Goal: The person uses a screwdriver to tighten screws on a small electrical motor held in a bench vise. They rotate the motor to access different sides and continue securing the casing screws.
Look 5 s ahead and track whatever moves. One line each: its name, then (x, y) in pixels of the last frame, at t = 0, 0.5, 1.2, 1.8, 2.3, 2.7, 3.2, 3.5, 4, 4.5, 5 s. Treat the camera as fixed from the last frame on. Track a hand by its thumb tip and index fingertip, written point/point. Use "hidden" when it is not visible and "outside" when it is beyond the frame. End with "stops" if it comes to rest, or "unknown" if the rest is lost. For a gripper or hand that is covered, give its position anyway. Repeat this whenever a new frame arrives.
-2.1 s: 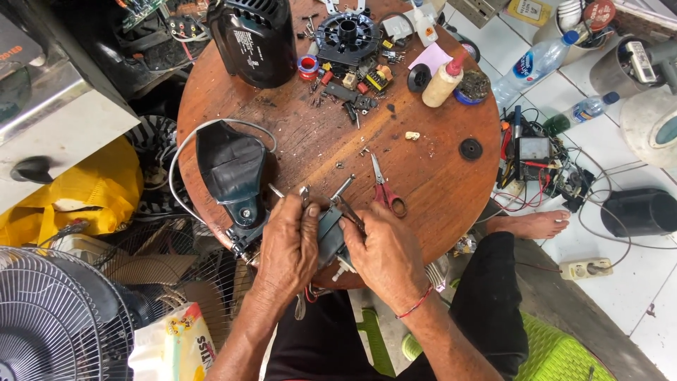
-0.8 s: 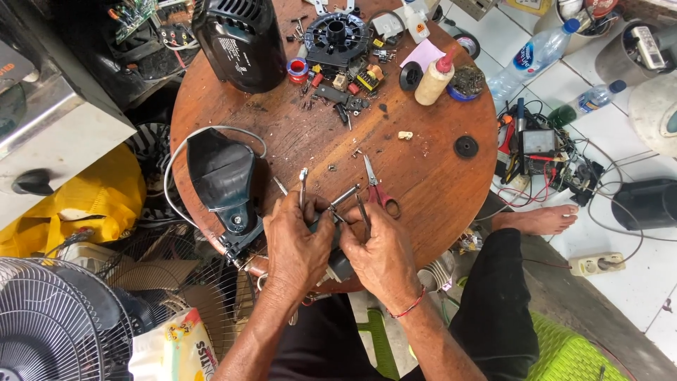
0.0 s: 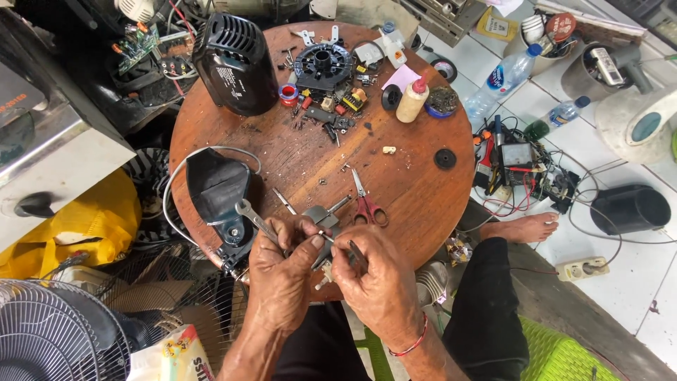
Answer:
grey electric fan motor: (320, 228) (320, 228) (320, 228) (320, 228) (320, 228) (320, 228) (307, 244) (302, 240) (308, 239) (306, 240) (312, 237)
red-handled screwdriver: (359, 257) (367, 254) (377, 257) (424, 238) (420, 276) (397, 310) (375, 341) (376, 333) (364, 329) (370, 325) (376, 317)
small steel wrench: (264, 229) (265, 232) (282, 237) (249, 256) (215, 275) (184, 293) (255, 247) (258, 245) (274, 236) (270, 256) (270, 272)
small casing screw: (327, 237) (330, 240) (342, 244) (366, 179) stops
left hand: (321, 243)/(286, 246) (326, 247)/(292, 253) (338, 249)/(306, 255) (267, 331)/(264, 353) unknown
right hand: (337, 248)/(338, 246) (345, 243)/(348, 242) (355, 248)/(364, 258) (383, 168)/(390, 192) (391, 214)/(388, 235) (458, 319)/(441, 329) (382, 377)/(381, 338) (377, 364)/(381, 332) (373, 359)/(374, 326) (384, 352)/(385, 322) (392, 345)/(390, 314)

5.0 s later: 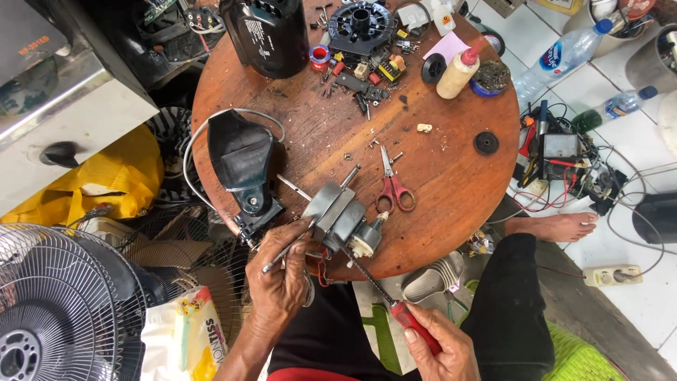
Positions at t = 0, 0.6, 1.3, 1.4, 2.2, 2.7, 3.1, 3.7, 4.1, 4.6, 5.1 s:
red-handled screwdriver: (392, 304) (402, 296) (404, 292) (403, 294) (413, 289) (408, 265) (432, 276) stops
left hand: (303, 244)/(307, 226) (306, 243)/(308, 224) (271, 240)/(302, 223) (270, 239)/(301, 221) (289, 241)/(305, 225) (301, 250)/(313, 230) (301, 250)/(315, 230) (301, 250)/(314, 230) (301, 250)/(315, 231) (302, 251)/(314, 231) (309, 246)/(315, 232)
right hand: (407, 334)/(407, 303) (417, 322)/(415, 291) (427, 314)/(408, 292) (422, 321)/(412, 285) (440, 319)/(430, 292) (396, 269)/(400, 263) (392, 263)/(397, 258) (390, 260)/(393, 250) (388, 263)/(387, 250) (387, 258)/(376, 242) (385, 261)/(376, 239)

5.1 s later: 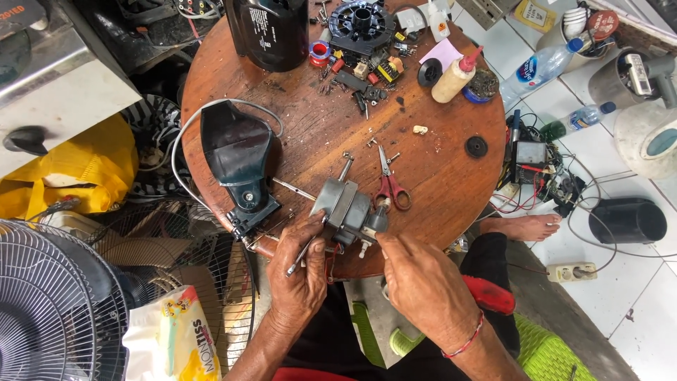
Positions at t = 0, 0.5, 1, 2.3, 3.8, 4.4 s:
red-handled screwdriver: (436, 269) (434, 274) (433, 273) (410, 266) (458, 322) (473, 242)
small steel wrench: (304, 250) (301, 249) (282, 243) (292, 240) (333, 296) (325, 276)
left hand: (319, 241)/(323, 227) (317, 239)/(322, 226) (295, 231)/(304, 225) (317, 231)/(320, 217) (372, 292)/(374, 279) (362, 279)/(361, 269)
right hand: (388, 257)/(380, 235) (374, 251)/(382, 246) (367, 247)/(378, 247) (354, 250)/(356, 228) (393, 298)/(396, 288) (418, 210)/(416, 227)

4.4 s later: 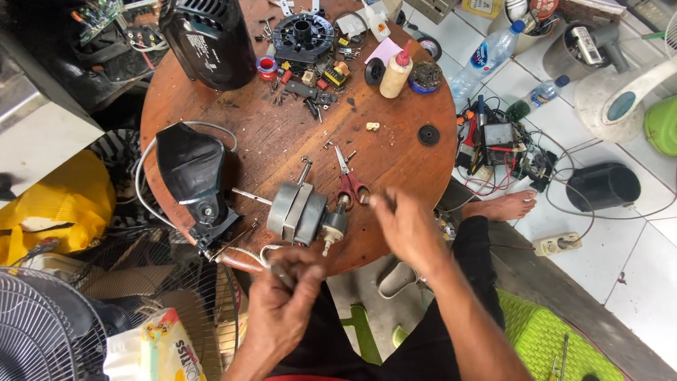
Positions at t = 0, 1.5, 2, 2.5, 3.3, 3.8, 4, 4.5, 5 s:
grey electric fan motor: (298, 213) (298, 213) (298, 213) (299, 216) (295, 225) (303, 238) (303, 235) (307, 230) (315, 234)
red-handled screwdriver: (428, 224) (451, 211) hidden hidden (350, 281) (348, 302) (355, 294) (406, 304) (451, 313)
small steel wrench: (282, 275) (242, 276) (231, 266) (244, 245) (237, 226) (282, 197) (282, 200) (252, 254) (298, 205)
red-handled scissors: (347, 178) (403, 148) stops
left hand: (319, 273)/(319, 264) (258, 264)/(271, 259) (240, 256)/(248, 244) (244, 242)/(248, 228) (241, 221)/(266, 219) (289, 193)/(301, 191) (288, 197)/(298, 193) (260, 247)/(275, 238) (314, 210)/(315, 197)
right hand: (373, 202)/(376, 219) (416, 161)/(414, 161) (340, 252)/(350, 201) (312, 248)/(321, 189) (318, 251)/(311, 205) (331, 224)/(314, 253) (337, 230)/(323, 248) (317, 268)/(327, 223) (430, 309)/(395, 320)

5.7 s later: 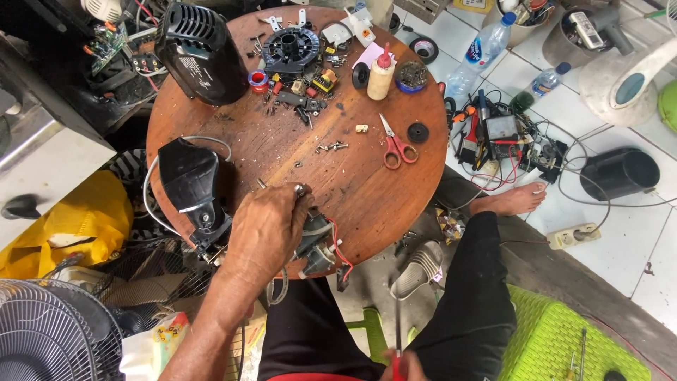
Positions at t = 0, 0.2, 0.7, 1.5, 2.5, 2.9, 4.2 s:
red-handled screwdriver: (399, 349) (387, 325) (373, 303) (397, 299) (369, 296) (371, 291) (365, 299)
small steel wrench: (300, 192) (292, 205) (288, 208) (286, 204) (280, 214) stops
left hand: (309, 198)/(296, 214) (307, 207)/(305, 205) (300, 207)/(305, 205) (301, 205)/(310, 204) (296, 207)/(308, 206) stops
right hand: (396, 358)/(384, 356) (385, 370)/(388, 329) (386, 341)/(392, 312) (423, 331)/(418, 302) (382, 328)/(386, 303) (384, 325)/(385, 297) (381, 330)/(382, 306)

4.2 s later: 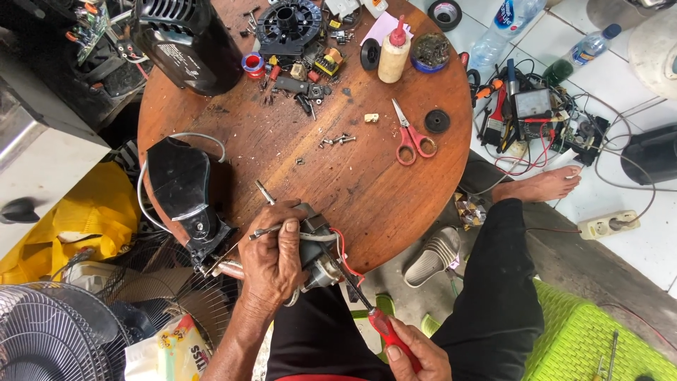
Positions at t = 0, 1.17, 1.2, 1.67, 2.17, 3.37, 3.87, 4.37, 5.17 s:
red-handled screwdriver: (373, 312) (374, 316) (374, 317) (379, 316) (382, 310) (387, 303) (392, 301) (387, 303) (390, 297)
right hand: (390, 347)/(392, 320) (396, 355)/(393, 326) (397, 356)/(394, 326) (394, 353)/(393, 316) (433, 332)/(393, 338) (455, 326)/(421, 325) (431, 345)/(441, 324) (441, 344)/(436, 316) (443, 347)/(451, 305)

